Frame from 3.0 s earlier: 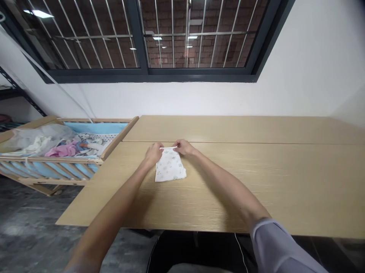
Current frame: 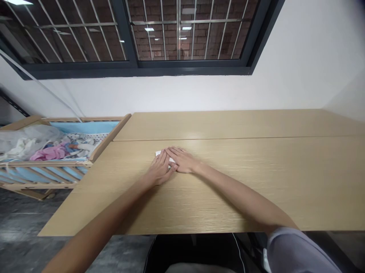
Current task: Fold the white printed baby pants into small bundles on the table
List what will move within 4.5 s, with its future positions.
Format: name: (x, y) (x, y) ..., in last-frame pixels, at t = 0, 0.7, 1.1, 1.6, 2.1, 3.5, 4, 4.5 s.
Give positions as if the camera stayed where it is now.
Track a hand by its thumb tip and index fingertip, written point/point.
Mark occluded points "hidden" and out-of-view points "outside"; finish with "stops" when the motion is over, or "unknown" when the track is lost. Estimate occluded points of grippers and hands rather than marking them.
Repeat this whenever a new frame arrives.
white printed baby pants: (167, 159) (168, 158) (169, 150) (170, 164) (170, 162) (158, 198) outside (137, 244)
left hand: (176, 167)/(170, 152) (167, 171)/(164, 156) (161, 157)/(161, 153) (166, 171)/(161, 166) (186, 187)/(174, 177) (158, 194)/(151, 201) unknown
right hand: (168, 163)/(166, 150) (175, 170)/(171, 153) (177, 147)/(175, 138) (169, 154)/(169, 146) (166, 177)/(156, 171) (163, 183)/(165, 178) (114, 264)/(124, 251) (145, 230)/(145, 233)

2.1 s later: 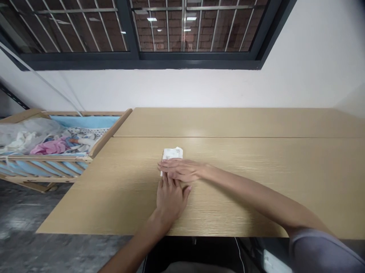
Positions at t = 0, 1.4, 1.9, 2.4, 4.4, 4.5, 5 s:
white printed baby pants: (172, 161) (160, 199) outside (137, 241) (151, 211) (168, 197) (180, 170)
left hand: (188, 187)/(175, 176) (159, 195)/(152, 202) unknown
right hand: (167, 176)/(157, 170) (165, 183)/(167, 178) (113, 261)/(123, 248) (145, 227)/(145, 230) (195, 181)/(193, 170) (204, 158)/(198, 149) (198, 134)/(194, 133)

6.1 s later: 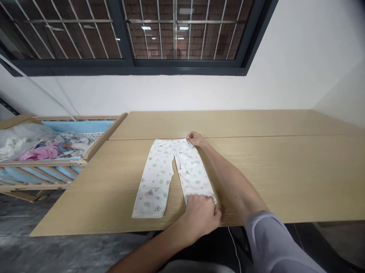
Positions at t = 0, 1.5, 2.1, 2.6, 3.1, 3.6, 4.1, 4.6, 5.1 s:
white printed baby pants: (175, 168) (154, 174) (155, 180) (155, 177) (155, 179) (160, 163) stops
left hand: (218, 210)/(212, 213) (159, 233)/(159, 210) (154, 232)/(155, 209) (142, 231)/(148, 219) (130, 221)/(144, 211) (152, 146)/(153, 146) (164, 177)/(156, 167) (163, 190)/(156, 177) (151, 185)/(154, 177)
right hand: (188, 140)/(188, 139) (139, 204)/(129, 191) (153, 150)/(150, 141) (161, 243)/(153, 224) (170, 215)/(153, 207) (166, 145)/(163, 144) (155, 159)/(149, 153) (151, 162)/(146, 154) (159, 164)/(158, 155)

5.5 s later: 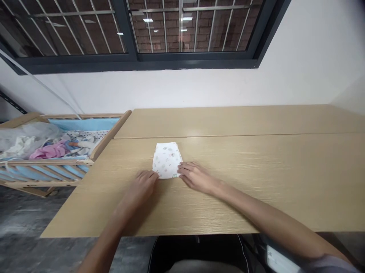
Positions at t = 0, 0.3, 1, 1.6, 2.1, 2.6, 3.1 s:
white printed baby pants: (167, 161) (171, 163) (168, 157) (175, 157) (172, 156) (175, 161) (179, 166)
left hand: (153, 182)/(160, 181) (158, 169)/(160, 171) (173, 158)/(167, 147) (171, 166)/(164, 151) (163, 164)/(167, 154) (169, 166)/(160, 154) (183, 182)/(176, 171)
right hand: (182, 176)/(178, 175) (184, 165)/(182, 168) (172, 162)/(167, 149) (182, 169)/(181, 150) (181, 162)/(175, 151) (179, 144)/(179, 138) (174, 158)/(167, 151)

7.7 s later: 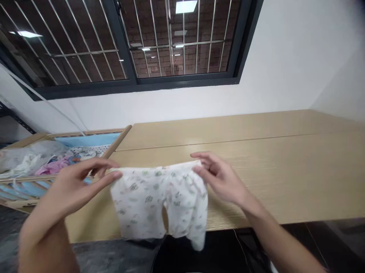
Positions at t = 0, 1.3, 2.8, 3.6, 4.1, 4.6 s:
white printed baby pants: (161, 197) (179, 173) (162, 187) (161, 181) (163, 185) (162, 180)
left hand: (117, 173)/(112, 169) (198, 171)/(192, 173) (144, 221)/(144, 238) (166, 240)/(166, 216) (173, 237)/(166, 215) (151, 227)/(155, 212)
right hand: (192, 167)/(188, 157) (189, 146)/(190, 145) (159, 147)/(159, 145) (153, 202)/(142, 191) (161, 153)/(158, 147) (166, 212)/(159, 207)

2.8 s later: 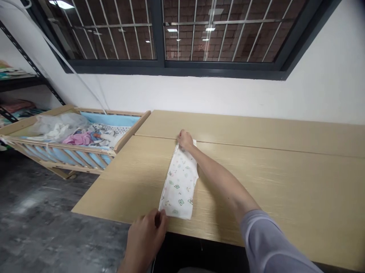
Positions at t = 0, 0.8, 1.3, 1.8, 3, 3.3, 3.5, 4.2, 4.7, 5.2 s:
white printed baby pants: (180, 180) (181, 175) (181, 178) (184, 174) (187, 164) (191, 162) (189, 162) (189, 164) (189, 162) (195, 163)
left hand: (162, 211)/(160, 228) (182, 236)/(184, 213) (191, 236)/(186, 213) (169, 220)/(175, 206) (182, 145)/(182, 144) (199, 185)/(188, 171) (200, 196)/(187, 186) (196, 193)/(187, 179) (178, 178)/(180, 178) (183, 165)/(181, 168)
right hand: (180, 138)/(179, 136) (171, 195)/(161, 180) (181, 145)/(177, 138) (189, 211)/(180, 202) (196, 146)/(193, 148) (182, 165)/(175, 154) (177, 183)/(167, 174) (182, 151)/(177, 141) (203, 180)/(197, 178) (206, 167)/(202, 166)

